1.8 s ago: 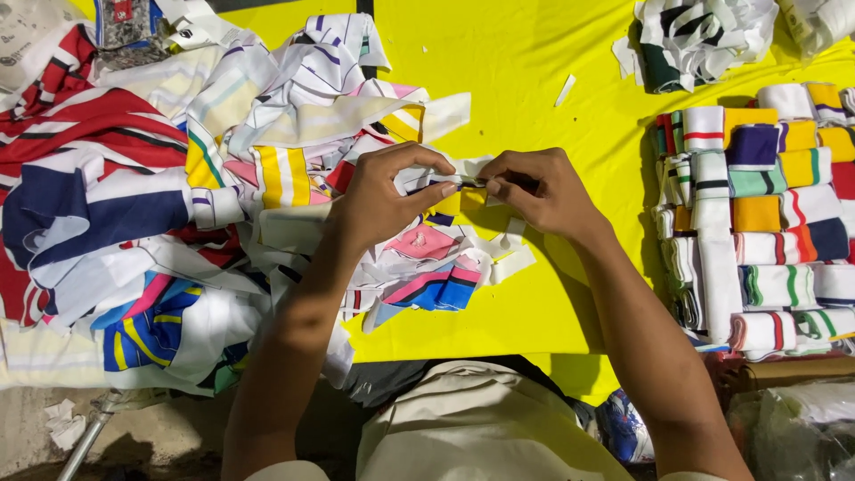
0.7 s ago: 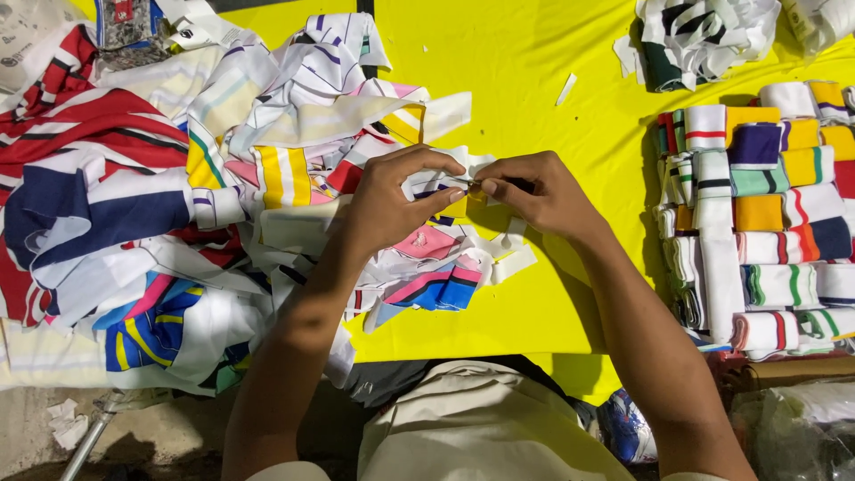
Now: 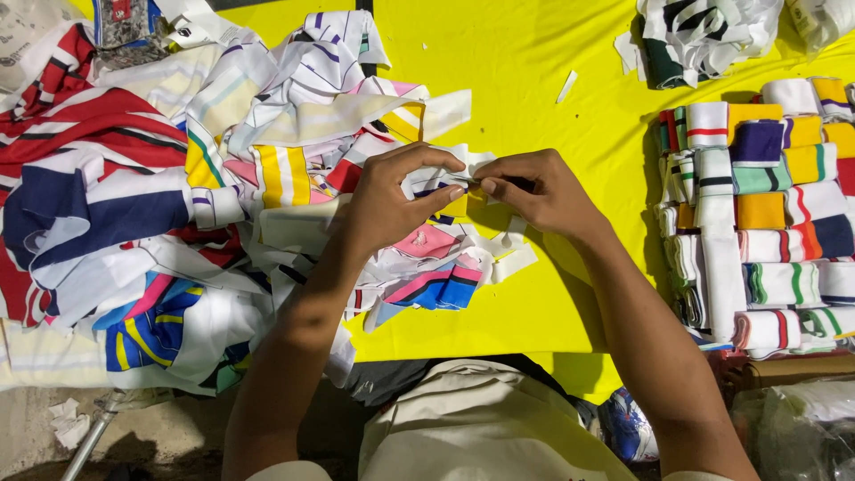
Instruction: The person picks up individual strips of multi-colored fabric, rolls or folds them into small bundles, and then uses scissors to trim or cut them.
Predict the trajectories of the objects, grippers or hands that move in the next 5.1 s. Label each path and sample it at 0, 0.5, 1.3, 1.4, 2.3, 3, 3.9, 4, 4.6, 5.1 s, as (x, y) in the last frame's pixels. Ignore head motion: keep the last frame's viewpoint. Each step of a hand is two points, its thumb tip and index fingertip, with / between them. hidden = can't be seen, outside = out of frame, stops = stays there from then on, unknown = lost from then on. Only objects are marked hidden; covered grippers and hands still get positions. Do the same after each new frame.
white fabric strip with yellow band and purple stripe: (446, 183) (445, 183) (449, 186) (449, 186) (455, 186) (459, 193) (470, 189) (472, 190) (442, 182) (441, 179)
thread snips with black blades and red handle: (497, 182) (496, 180) (490, 180) (489, 180) (511, 159) (518, 147) (521, 148) (524, 147) (490, 184) (489, 183)
left hand: (459, 191)/(463, 167) (458, 188)/(461, 165) (447, 179)/(455, 167) (446, 180)/(454, 166) (446, 181)/(457, 170) (427, 171)/(461, 168) (457, 189)/(472, 184) (457, 188)/(472, 183) (453, 182)/(457, 163) (451, 179)/(454, 161)
right hand: (483, 179)/(466, 182) (485, 176)/(468, 179) (490, 179)/(470, 181) (491, 178)/(471, 180) (483, 188)/(480, 177) (494, 176)/(493, 172) (491, 172)/(492, 166) (491, 170)/(492, 165) (489, 189)/(464, 180) (489, 186)/(466, 178)

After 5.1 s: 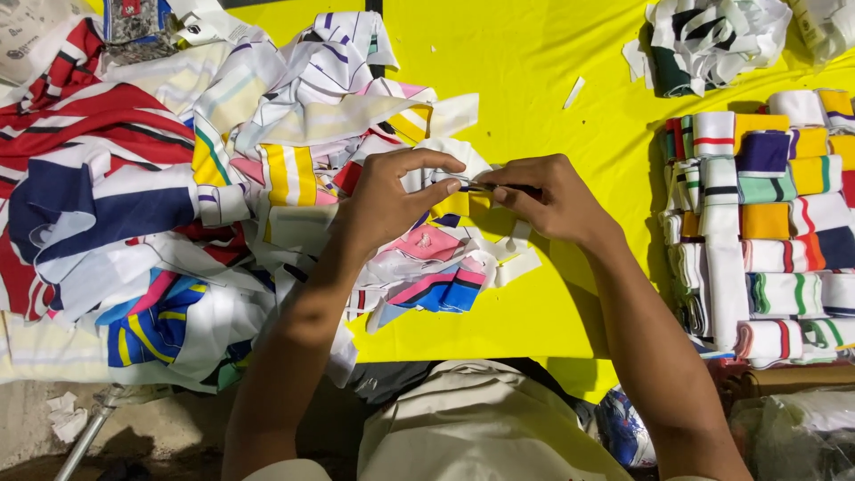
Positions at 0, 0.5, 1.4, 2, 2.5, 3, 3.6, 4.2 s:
white fabric strip with yellow band and purple stripe: (446, 182) (449, 186) (450, 187) (450, 187) (454, 180) (461, 198) (473, 196) (470, 200)
thread snips with black blades and red handle: (494, 187) (497, 188) (495, 186) (496, 185) (507, 159) (508, 173) (526, 161) (524, 161)
left hand: (457, 182)/(460, 164) (462, 190)/(468, 171) (466, 191)/(474, 173) (467, 188)/(473, 169) (462, 183)/(469, 139) (464, 194)/(465, 169) (438, 176)/(458, 168) (440, 175)/(471, 171)
right hand: (495, 190)/(471, 182) (495, 188)/(471, 184) (490, 186)/(474, 190) (493, 185)/(476, 188) (513, 163)/(483, 155) (479, 198)/(477, 190) (495, 186)/(494, 182) (504, 183)/(500, 186)

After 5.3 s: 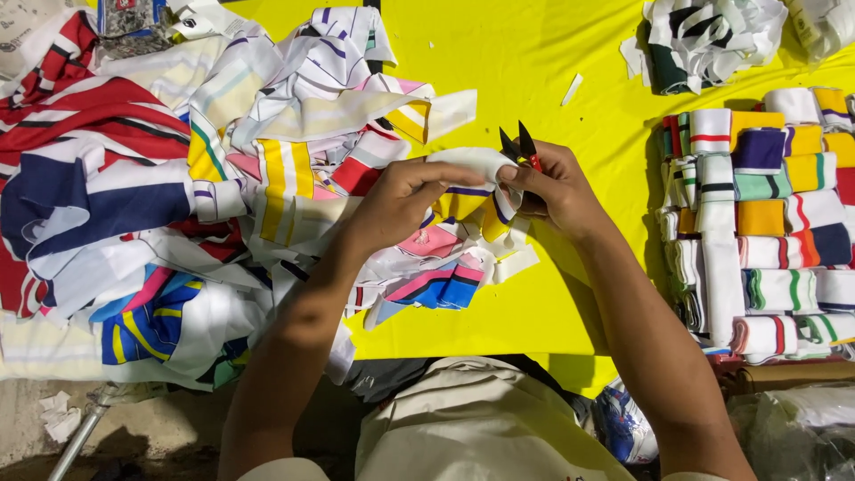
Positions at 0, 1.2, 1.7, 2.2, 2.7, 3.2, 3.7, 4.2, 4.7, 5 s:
white fabric strip with yellow band and purple stripe: (473, 191) (470, 195) (470, 196) (455, 189) stops
thread snips with black blades and red handle: (522, 152) (517, 153) (518, 149) (495, 177) (509, 179) (505, 176) (501, 179) stops
left hand: (449, 177)/(481, 176) (465, 202)/(479, 192) (449, 174)/(468, 169) (450, 174)/(457, 162) (451, 172)/(456, 155) (457, 178)/(462, 159) (464, 186)/(472, 165) stops
right hand: (505, 171)/(502, 176) (492, 166)/(490, 166) (493, 153)/(488, 138) (493, 174)/(469, 175) (502, 182)/(490, 174) (499, 177)/(490, 177) (491, 180)/(481, 178) stops

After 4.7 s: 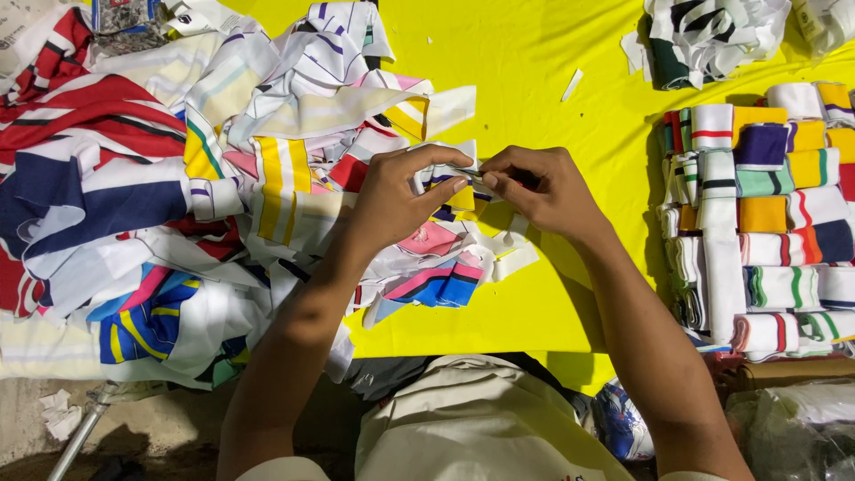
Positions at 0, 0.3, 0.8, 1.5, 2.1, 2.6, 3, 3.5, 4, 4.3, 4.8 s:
white fabric strip with yellow band and purple stripe: (452, 180) (451, 180) (452, 179) (461, 181) (462, 179) (466, 188) (475, 193) (475, 192) (472, 191) (451, 187) (446, 188)
thread snips with black blades and red handle: (497, 175) (497, 175) (498, 174) (512, 147) (523, 158) (527, 160) (531, 156) (521, 158) (526, 148) (528, 141) (496, 181)
left hand: (463, 180)/(471, 160) (462, 180)/(470, 159) (462, 181)/(470, 159) (464, 184)/(471, 156) (448, 175)/(452, 162) (443, 171)/(445, 152) (455, 189)/(483, 178) (460, 192)/(480, 193) (457, 191)/(478, 191) (457, 181)/(468, 168) (446, 170)/(450, 149)
right hand: (489, 177)/(479, 178) (491, 177)/(481, 177) (491, 176)/(482, 179) (498, 165)/(477, 136) (493, 180)/(496, 176) (504, 178)/(503, 179) (508, 181)/(504, 184) (499, 184)/(499, 191) (495, 167)/(493, 173) (499, 143)/(493, 134) (493, 186)/(475, 178)

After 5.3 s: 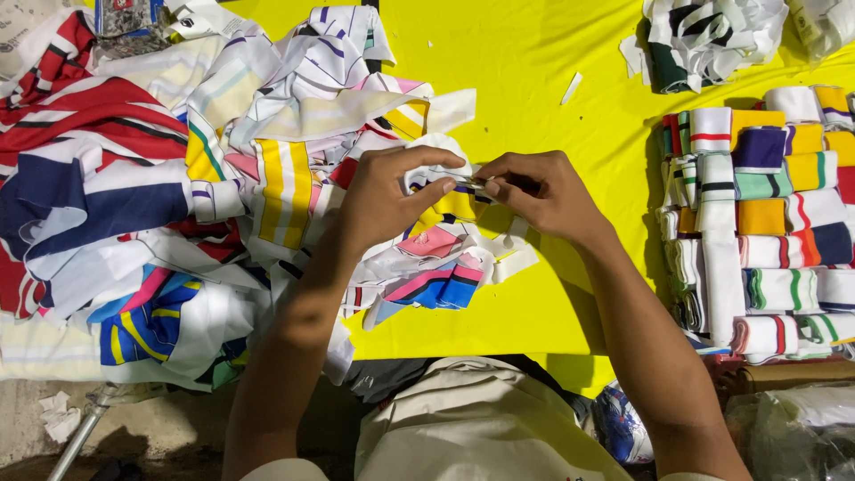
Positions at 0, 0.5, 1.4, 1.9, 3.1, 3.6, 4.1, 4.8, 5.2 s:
left hand: (451, 182)/(461, 161) (460, 189)/(471, 164) (461, 186)/(472, 161) (459, 183)/(470, 158) (449, 180)/(455, 162) (448, 182)/(455, 168) (452, 189)/(459, 176) (461, 195)/(468, 179) (465, 200)/(473, 182)
right hand: (491, 183)/(474, 178) (487, 185)/(473, 185) (487, 185)/(477, 186) (491, 185)/(481, 185) (496, 181)/(480, 179) (494, 183)/(482, 181) (490, 186)/(478, 185) (486, 187)/(474, 191) (484, 192)/(474, 197)

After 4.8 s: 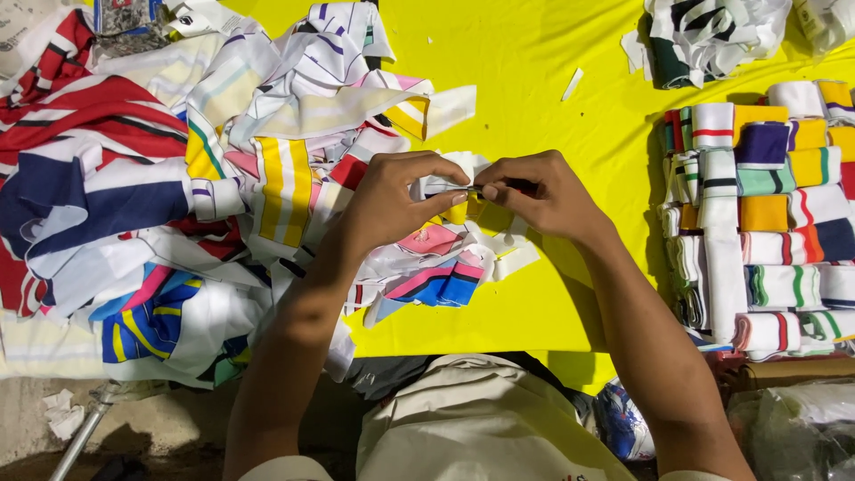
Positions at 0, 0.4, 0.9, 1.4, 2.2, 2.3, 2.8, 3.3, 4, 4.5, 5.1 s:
thread snips with black blades and red handle: (494, 188) (498, 188) (499, 189) (500, 187) (499, 186) (499, 187) (500, 186) (500, 185) (501, 184) (502, 184) (503, 143)
left hand: (461, 194)/(469, 177) (466, 198)/(473, 180) (466, 197)/(474, 178) (466, 196)/(477, 174) (464, 194)/(479, 172) (463, 193)/(478, 171) (461, 190)/(476, 167) (460, 191)/(476, 165) (461, 190)/(474, 164) (458, 188)/(472, 162) (467, 186)/(459, 158)
right hand: (486, 185)/(474, 189) (485, 190)/(475, 196) (486, 189)/(478, 198) (488, 191)/(480, 196) (491, 188)/(481, 196) (490, 189)/(480, 195) (491, 188)/(482, 195) (490, 189)/(482, 193) (493, 187)/(483, 191) (494, 186)/(485, 190) (513, 150)/(485, 140)

